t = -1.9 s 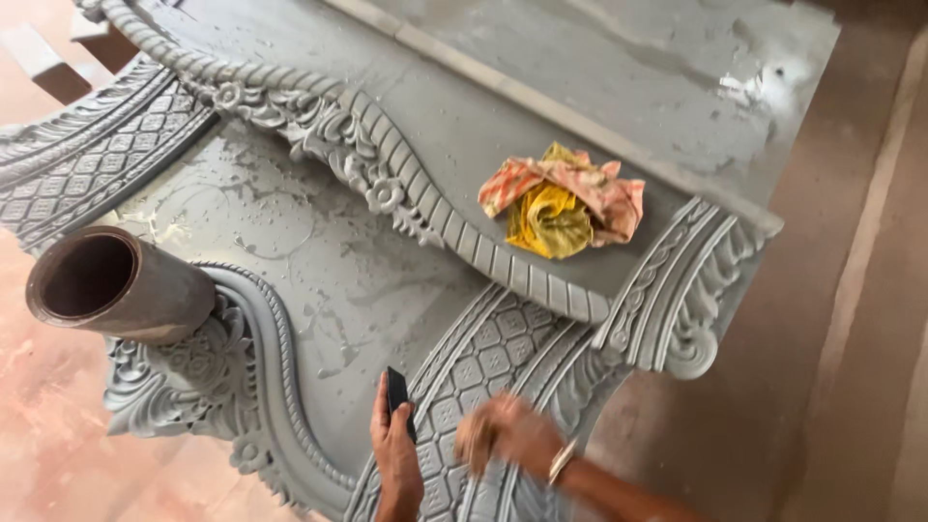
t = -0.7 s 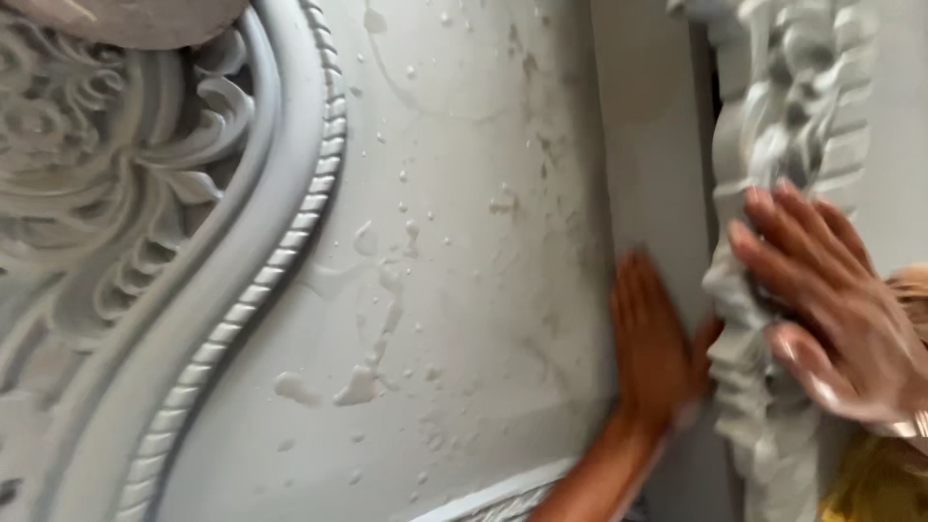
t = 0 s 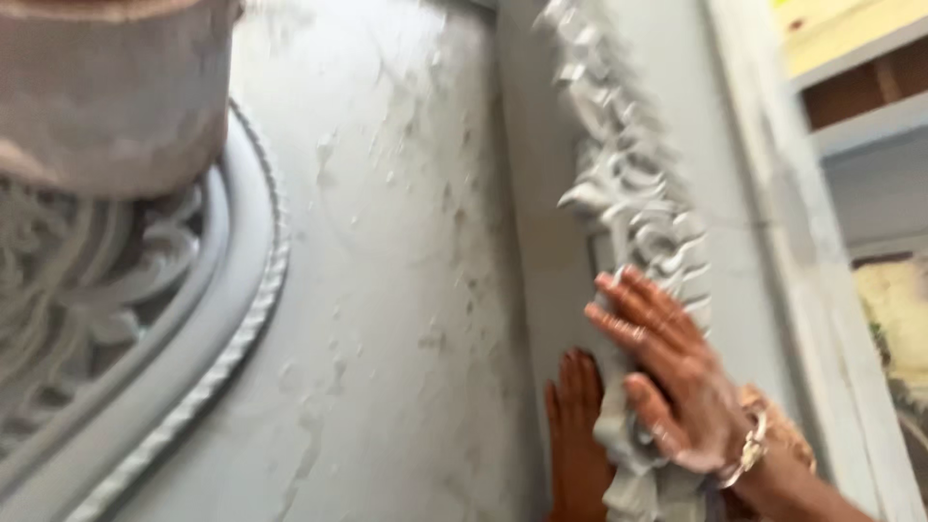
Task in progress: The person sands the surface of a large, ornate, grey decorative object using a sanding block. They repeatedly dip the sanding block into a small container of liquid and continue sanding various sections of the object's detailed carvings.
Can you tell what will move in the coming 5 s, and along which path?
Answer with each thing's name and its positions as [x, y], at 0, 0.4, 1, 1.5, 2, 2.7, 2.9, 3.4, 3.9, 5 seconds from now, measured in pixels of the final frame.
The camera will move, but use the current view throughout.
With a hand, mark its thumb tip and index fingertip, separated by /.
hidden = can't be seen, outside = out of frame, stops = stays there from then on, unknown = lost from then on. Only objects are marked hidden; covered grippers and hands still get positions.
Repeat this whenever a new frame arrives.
black sanding block: hidden hidden hidden hidden hidden outside outside outside [574, 467] hidden
left hand: [619, 399]/[563, 347] [634, 410]/[578, 356] [646, 427]/[572, 363] [656, 475]/[578, 430] outside outside [371, 521]/[379, 448] [518, 465]/[528, 411] [607, 520]/[574, 463] outside
right hand: [628, 371]/[597, 303] [634, 373]/[602, 305] [633, 361]/[609, 302] [632, 360]/[606, 303] [625, 366]/[603, 306] [627, 356]/[598, 302] [626, 352]/[591, 297] [631, 359]/[595, 303] [646, 358]/[611, 309] outside/[651, 504]

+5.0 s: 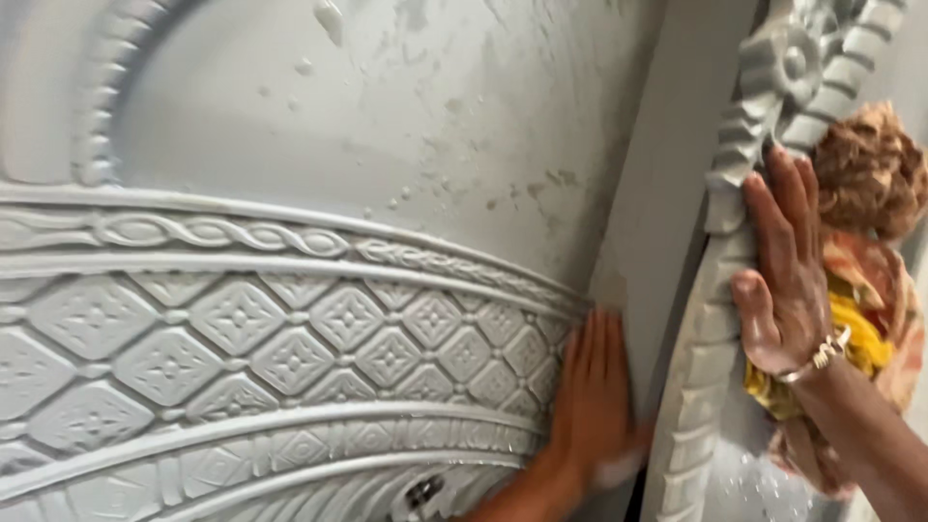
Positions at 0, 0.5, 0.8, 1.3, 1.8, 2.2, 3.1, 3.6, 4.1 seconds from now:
black sanding block: hidden hidden [596, 363] [626, 293] hidden hidden hidden [620, 271] [613, 387]
left hand: [670, 397]/[605, 307] [661, 436]/[602, 342] [662, 433]/[603, 340] [662, 394]/[614, 311] [684, 366]/[623, 290] [691, 371]/[622, 292] [700, 352]/[620, 286] [698, 361]/[620, 287] [680, 434]/[622, 344]
right hand: [743, 272]/[755, 177] [746, 271]/[755, 178] [747, 277]/[756, 182] [751, 279]/[731, 198] [762, 272]/[708, 219] [765, 272]/[707, 216] [763, 273]/[706, 223] stops

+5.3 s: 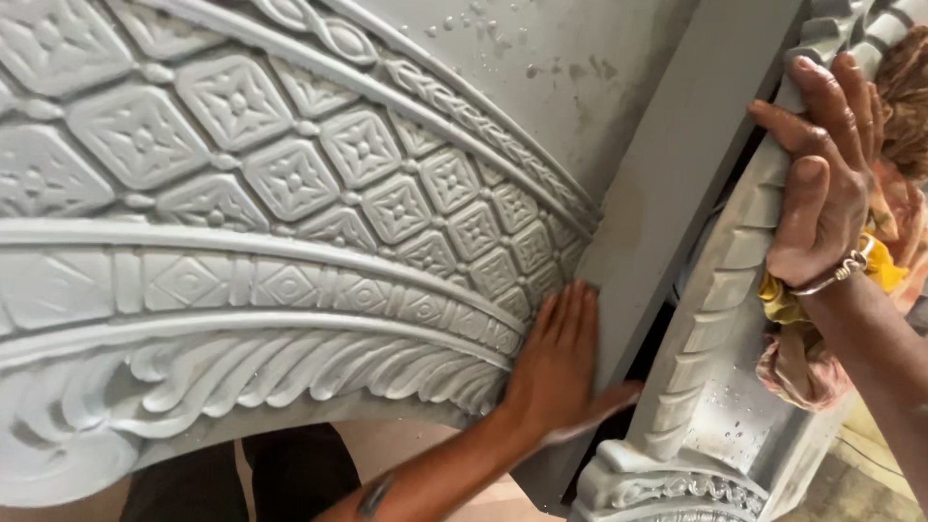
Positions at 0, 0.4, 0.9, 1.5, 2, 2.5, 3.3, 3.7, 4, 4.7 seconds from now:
black sanding block: [583, 296] [572, 317] hidden hidden [472, 86] hidden hidden hidden hidden outside
left hand: [620, 394]/[574, 306] [603, 421]/[565, 325] [568, 491]/[539, 401] [524, 509]/[526, 434] [396, 172]/[467, 74] outside outside outside outside outside
right hand: [811, 157]/[754, 112] [808, 152]/[751, 106] [812, 157]/[756, 113] [812, 147]/[757, 106] [770, 160]/[726, 115] [707, 216]/[686, 166] [716, 204]/[702, 145] [713, 196]/[705, 137] [713, 200]/[703, 139] [719, 173]/[690, 123]

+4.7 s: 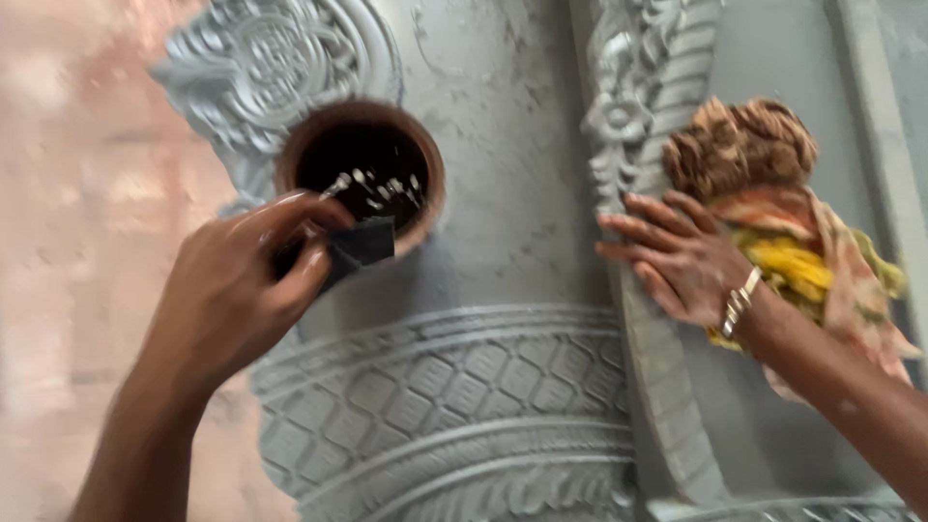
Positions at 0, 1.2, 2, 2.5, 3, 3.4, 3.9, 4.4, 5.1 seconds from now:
black sanding block: [348, 249] [672, 518] [669, 482] [687, 494] [707, 507] [723, 518] outside hidden hidden
left hand: [310, 263]/[327, 239] outside/[673, 499] outside/[671, 497] outside/[679, 489] outside/[687, 489] outside/[704, 519] outside/[696, 514] outside/[692, 479] outside/[700, 469]
right hand: [641, 259]/[602, 240] [625, 514]/[605, 459] [620, 491]/[606, 446] [621, 489]/[607, 444] [626, 484]/[611, 438] [621, 471]/[604, 439] [616, 464]/[601, 435] [615, 467]/[601, 438] [625, 471]/[617, 444]

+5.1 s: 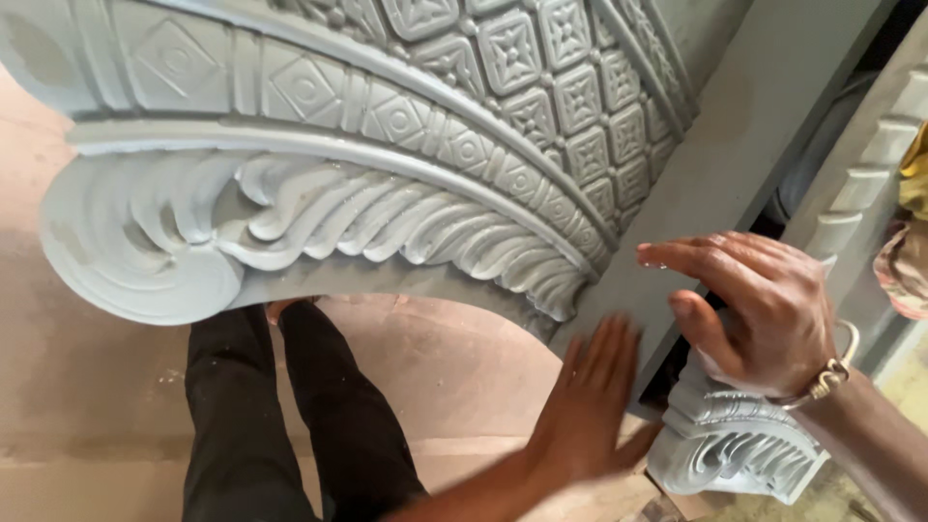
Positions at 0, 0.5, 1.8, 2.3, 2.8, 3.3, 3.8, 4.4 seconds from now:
black sanding block: hidden hidden hidden hidden [543, 459] [512, 447] [495, 382] [497, 465]
left hand: [660, 419]/[629, 328] [695, 354]/[677, 283] [653, 372]/[658, 305] [603, 415]/[643, 384] [508, 482]/[567, 454] [504, 455]/[520, 438] [501, 372]/[542, 345] [587, 494]/[654, 463]
right hand: [677, 284]/[659, 254] [729, 282]/[690, 243] [633, 353]/[622, 312] [640, 324]/[626, 288] [671, 284]/[668, 255] [514, 468]/[529, 420] [498, 383]/[512, 361] [486, 476]/[520, 427]

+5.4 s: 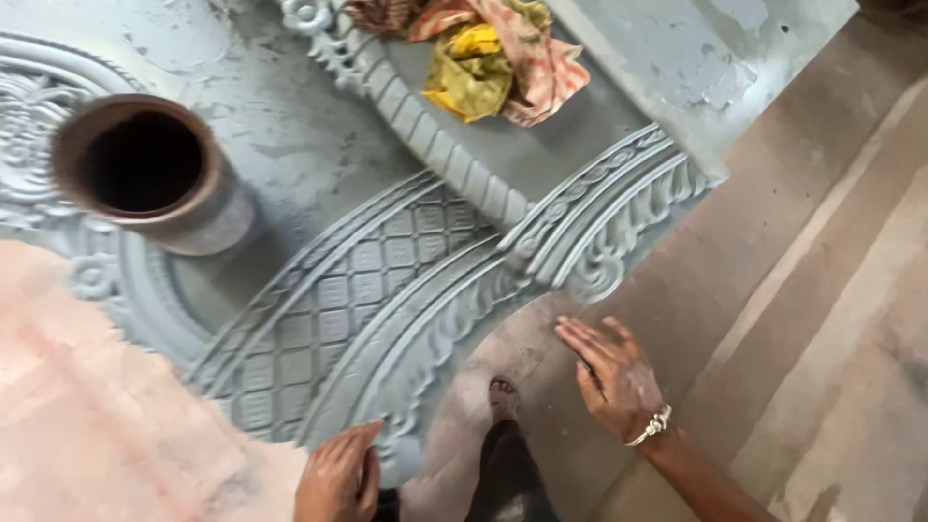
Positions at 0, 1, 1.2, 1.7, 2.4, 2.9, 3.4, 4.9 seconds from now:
black sanding block: hidden hidden hidden [219, 221] [415, 455] hidden hidden [488, 378]
left hand: [373, 457]/[377, 426] [77, 448]/[78, 416] [99, 434]/[105, 401] [149, 342]/[189, 340] [440, 398]/[468, 366] [424, 363]/[448, 327] [433, 366]/[460, 338] [448, 377]/[473, 345]
right hand: [577, 363]/[559, 319] [283, 223]/[288, 220] [289, 230]/[298, 229] [225, 229]/[244, 214] [403, 462]/[436, 440] [475, 328]/[508, 320] [495, 351]/[512, 316] [496, 386]/[483, 355]

